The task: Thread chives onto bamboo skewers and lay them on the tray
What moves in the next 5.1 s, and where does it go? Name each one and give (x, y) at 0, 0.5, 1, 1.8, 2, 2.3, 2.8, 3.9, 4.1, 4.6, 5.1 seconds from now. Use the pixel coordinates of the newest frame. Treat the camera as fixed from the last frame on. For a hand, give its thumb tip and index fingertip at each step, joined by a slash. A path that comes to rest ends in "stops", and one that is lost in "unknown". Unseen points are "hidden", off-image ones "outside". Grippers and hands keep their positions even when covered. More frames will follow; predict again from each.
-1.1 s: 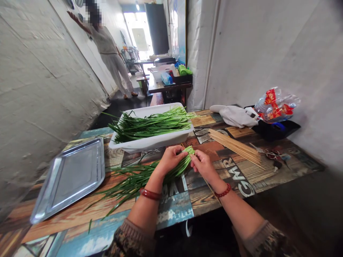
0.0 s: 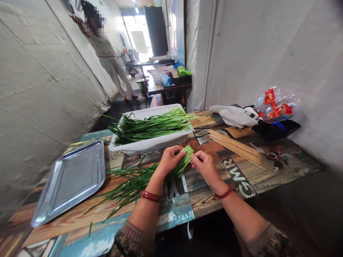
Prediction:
bamboo skewer: (202, 175) (201, 175) (202, 178) (204, 186) stops
left hand: (186, 152)/(185, 156) (187, 153)/(186, 157) (191, 164)/(186, 157) (183, 154)/(183, 152) (174, 149)/(174, 150) (173, 156)/(173, 154) (178, 150)/(176, 152) (184, 151)/(187, 153) stops
right hand: (191, 156)/(192, 160) (190, 155)/(191, 159) (189, 155)/(190, 158) (191, 155)/(191, 156) (191, 155)/(191, 155) (189, 157)/(189, 158) (189, 157)/(190, 158) (190, 157)/(187, 154) stops

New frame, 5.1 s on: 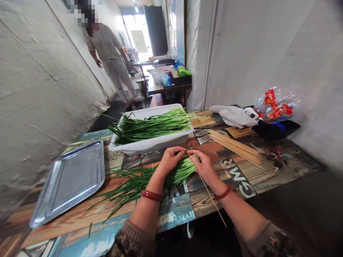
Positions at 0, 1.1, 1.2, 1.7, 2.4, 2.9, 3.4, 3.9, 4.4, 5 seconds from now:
left hand: (185, 152)/(188, 153) (188, 156)/(190, 157) (186, 153)/(189, 155) (186, 156)/(183, 163) (176, 151)/(178, 152) (174, 155)/(174, 156) (176, 157)/(175, 157) (176, 151)/(177, 151) (186, 153)/(186, 153) (187, 153)/(186, 153)
right hand: (190, 157)/(187, 153) (191, 156)/(191, 153) (191, 156)/(191, 154) (191, 156)/(191, 155) (191, 158)/(191, 158) (190, 159)/(191, 159) (191, 159)/(191, 159) (191, 158)/(191, 159) (191, 158)/(188, 155) (192, 157)/(188, 153)

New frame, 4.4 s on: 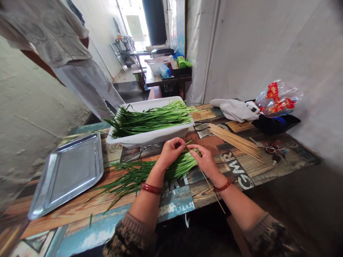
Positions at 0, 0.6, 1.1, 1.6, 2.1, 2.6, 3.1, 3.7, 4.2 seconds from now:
left hand: (186, 146)/(186, 147) (187, 146)/(186, 146) (187, 145)/(187, 147) (187, 146)/(187, 147) (187, 146)/(187, 147) (187, 147)/(187, 150) (189, 149)/(188, 155) (189, 150)/(190, 154) (178, 144)/(181, 144)
right hand: (191, 151)/(188, 148) (192, 150)/(188, 146) (192, 150)/(188, 147) (192, 150)/(188, 147) (192, 151)/(191, 140) (192, 150)/(191, 142) (198, 146)/(192, 146) (193, 149)/(192, 150) (192, 152)/(191, 155)

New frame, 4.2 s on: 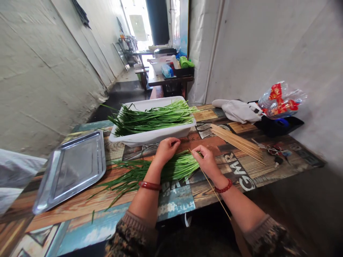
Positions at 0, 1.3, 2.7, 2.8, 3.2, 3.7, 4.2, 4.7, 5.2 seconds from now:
left hand: (180, 143)/(182, 143) (187, 147)/(189, 148) stops
right hand: (193, 152)/(193, 155) (193, 150)/(193, 150) (193, 149)/(192, 142) stops

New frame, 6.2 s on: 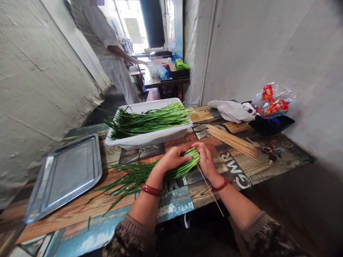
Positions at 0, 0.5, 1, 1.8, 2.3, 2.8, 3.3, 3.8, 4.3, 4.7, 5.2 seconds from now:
left hand: (192, 157)/(189, 159) (192, 155)/(189, 157) (182, 156)/(181, 155) (177, 148)/(180, 148) (184, 147)/(185, 148) stops
right hand: (202, 145)/(193, 148) (191, 150)/(191, 151) (190, 151)/(191, 155) (191, 150)/(191, 153) (191, 150)/(188, 151) (191, 150)/(187, 149) (190, 151)/(187, 150) (191, 151)/(187, 150) (190, 151)/(187, 150) (190, 150)/(188, 148) (191, 151)/(190, 142)

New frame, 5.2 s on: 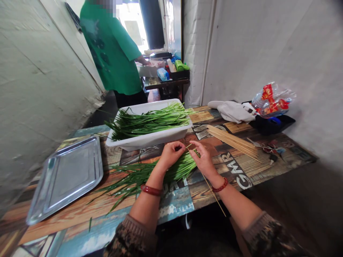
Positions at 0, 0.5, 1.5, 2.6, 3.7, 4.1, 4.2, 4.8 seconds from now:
right hand: (191, 151)/(190, 142) (192, 150)/(192, 149) (191, 153)/(191, 155) (190, 151)/(187, 151) stops

